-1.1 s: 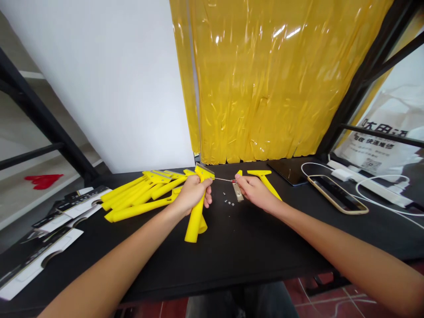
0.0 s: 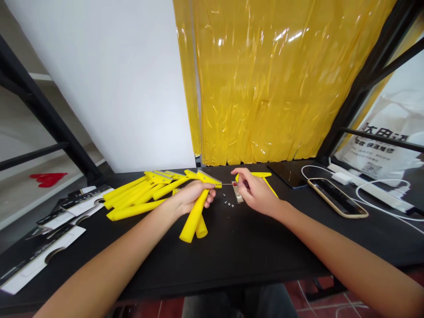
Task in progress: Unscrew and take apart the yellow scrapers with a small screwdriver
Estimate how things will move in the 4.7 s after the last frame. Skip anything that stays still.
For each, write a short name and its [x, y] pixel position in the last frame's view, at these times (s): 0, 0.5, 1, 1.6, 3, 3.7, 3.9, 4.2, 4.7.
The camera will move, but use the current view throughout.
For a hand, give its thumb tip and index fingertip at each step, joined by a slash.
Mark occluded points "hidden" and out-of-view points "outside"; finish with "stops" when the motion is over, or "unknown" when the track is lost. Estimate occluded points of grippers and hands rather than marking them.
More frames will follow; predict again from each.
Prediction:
yellow scraper: [198, 206] [197, 209] [209, 216] [206, 216] [207, 221] [206, 221] [205, 218] [200, 206] [195, 201]
small screwdriver: [234, 184] [234, 187] [232, 187] [233, 187] [239, 189] [241, 192] [239, 188] [239, 183] [250, 161]
metal scraper blade: [211, 177] [213, 179] [206, 182] [206, 181] [221, 187] [221, 188] [219, 185] [214, 175] [213, 166]
yellow clamp plate: [209, 181] [211, 184] [205, 187] [205, 185] [219, 192] [219, 192] [217, 189] [212, 180] [211, 172]
left hand: [217, 187]/[215, 193] [217, 191]/[217, 192] [214, 191]/[215, 189] [215, 189]/[214, 190] [226, 191]/[226, 202] [229, 193]/[227, 202] [225, 191]/[224, 197] [219, 188]/[217, 191] [219, 181]/[211, 187]
right hand: [238, 184]/[232, 175] [233, 187]/[230, 178] [233, 186]/[229, 176] [232, 189]/[227, 181] [237, 186]/[232, 180] [239, 185]/[232, 180] [237, 184]/[234, 180] [238, 182]/[233, 179] [252, 160]/[249, 160]

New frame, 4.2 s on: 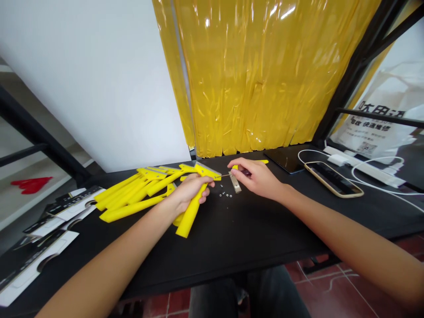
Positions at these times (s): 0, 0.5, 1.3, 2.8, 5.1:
yellow scraper: [196, 201] [190, 196] [192, 195] [198, 191] [192, 189]
small screwdriver: [235, 173] [245, 150] [243, 161] [241, 163] hidden
metal scraper blade: [209, 168] [207, 158] [222, 180] [232, 190] [225, 182]
yellow clamp plate: [207, 173] [204, 164] [216, 184] [226, 189] [220, 183]
left hand: [215, 180]/[213, 183] [214, 173]/[206, 180] [212, 189]/[218, 183] [214, 189]/[218, 189] [210, 186]/[212, 184]
right hand: [234, 173]/[229, 170] [247, 149]/[244, 149] [242, 154]/[243, 161] [239, 160]/[238, 163] unknown

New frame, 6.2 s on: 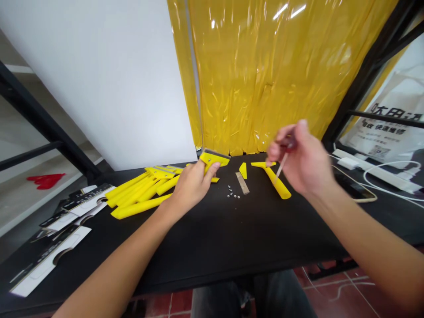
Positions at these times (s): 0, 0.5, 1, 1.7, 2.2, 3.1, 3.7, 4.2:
yellow scraper: [197, 184] [207, 197] [204, 193] [205, 189] [201, 187] [200, 184] [206, 194] [211, 194]
small screwdriver: [284, 157] [257, 151] [237, 167] [238, 171] [238, 163] [231, 172] [237, 169] [238, 170]
metal scraper blade: [217, 154] [220, 165] [211, 159] [214, 155] [212, 153] [213, 156] [220, 166] [222, 167]
yellow clamp plate: [214, 160] hidden hidden hidden [210, 159] [211, 160] [218, 171] [221, 172]
left hand: [218, 166]/[212, 174] [217, 163]/[220, 173] [207, 168]/[217, 173] [211, 167]/[213, 165] [210, 165]/[211, 166] [212, 166]/[211, 174] [219, 173]/[218, 178] [222, 174]/[219, 178]
right hand: [303, 119]/[283, 142] [253, 154]/[251, 151] [237, 173]/[236, 167] [235, 176]/[232, 170] [237, 167]/[235, 164] [230, 173]/[236, 182] [236, 166]/[233, 162] [236, 169]/[231, 159]

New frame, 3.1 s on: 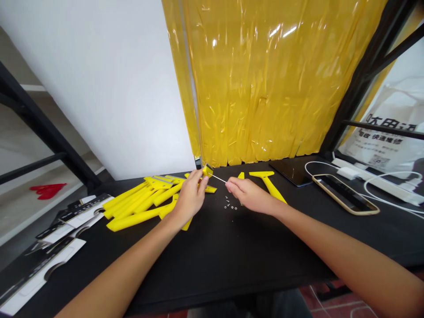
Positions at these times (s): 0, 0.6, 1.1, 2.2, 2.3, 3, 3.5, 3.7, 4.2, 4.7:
yellow scraper: [196, 196] [203, 205] [208, 206] [210, 208] [210, 209] [217, 218] [221, 229] [219, 226] stops
small screwdriver: [227, 183] [234, 181] [234, 181] [237, 179] [237, 179] [245, 176] [249, 180] [246, 180] [243, 183] [246, 179]
metal scraper blade: [209, 167] [217, 177] [219, 178] [223, 178] [223, 178] [238, 189] [247, 200] [243, 196] [238, 193] [241, 196]
yellow clamp plate: [207, 171] [215, 182] [218, 183] [221, 183] [221, 183] [235, 194] [244, 206] [240, 202] stops
left hand: [209, 178]/[208, 185] [216, 184]/[215, 189] [219, 185]/[216, 189] [223, 185]/[218, 188] [223, 185]/[218, 188] [234, 195]/[232, 196] [241, 204]/[241, 206] [237, 200]/[238, 206] [234, 199]/[234, 201] [236, 199]/[234, 203]
right hand: [226, 184]/[232, 193] [232, 177]/[229, 173] [232, 180]/[228, 170] [235, 176]/[229, 168] [234, 178]/[228, 169] [238, 173]/[238, 171] [238, 175]/[236, 172] [240, 176]/[233, 169] [237, 183]/[226, 173] [241, 174]/[232, 168]

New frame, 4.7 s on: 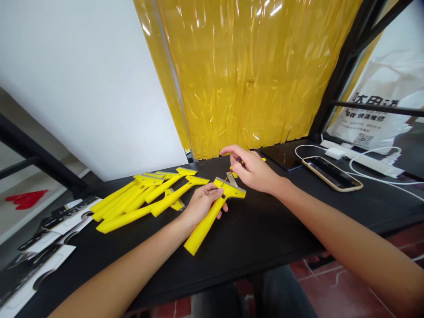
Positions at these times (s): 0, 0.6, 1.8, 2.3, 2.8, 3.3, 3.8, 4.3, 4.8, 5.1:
yellow scraper: [211, 216] [211, 217] [192, 197] [187, 194] [184, 192] [186, 196] [185, 195] [186, 196] stops
small screwdriver: [235, 167] [235, 172] [227, 163] [222, 174] [240, 165] [225, 171] [232, 163] [231, 166] [225, 179] [228, 179]
metal scraper blade: [232, 185] [233, 186] [204, 161] [202, 161] [213, 172] [222, 180] [225, 172] [232, 185] stops
yellow clamp plate: [229, 190] [231, 192] [203, 165] [200, 166] [212, 174] [219, 180] [217, 179] [220, 181] [224, 188] [225, 186]
left hand: [227, 189]/[226, 192] [226, 190]/[227, 192] [209, 171]/[197, 172] [204, 174]/[196, 171] [210, 185]/[214, 180] [216, 190]/[221, 186] [214, 187]/[218, 182] [215, 190]/[217, 185] [219, 197]/[219, 196] [218, 196]/[220, 189]
right hand: [230, 163]/[221, 157] [226, 169]/[218, 164] [225, 165]/[221, 160] [226, 179]/[222, 182] [234, 170]/[245, 171] [218, 176]/[230, 181] [228, 169]/[237, 175] [225, 178]/[232, 177] [229, 208]/[216, 174] [228, 205]/[216, 174]

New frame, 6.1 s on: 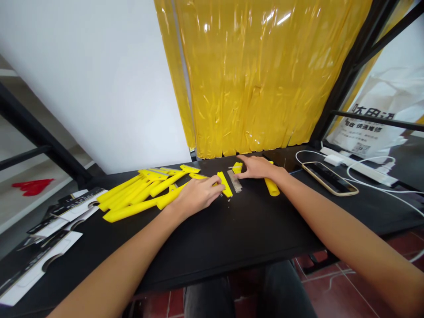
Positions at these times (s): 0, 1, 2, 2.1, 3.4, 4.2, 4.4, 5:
yellow scraper: [192, 193] [241, 170] [256, 169] stops
yellow scraper: [185, 189] [185, 189] [179, 188] [180, 188] [192, 188] [192, 189] [192, 189] [195, 191]
left hand: [219, 190]/[221, 189] [207, 170]/[204, 168] [193, 183]/[186, 186] [194, 184]/[187, 187] [206, 167]/[205, 176] [208, 168]/[206, 177] stops
right hand: [235, 175]/[237, 157] [235, 170]/[245, 174] [250, 169]/[257, 169] [250, 169]/[257, 168] [228, 169]/[222, 173] [228, 170]/[223, 176] [226, 172]/[223, 172] [224, 166]/[239, 179]

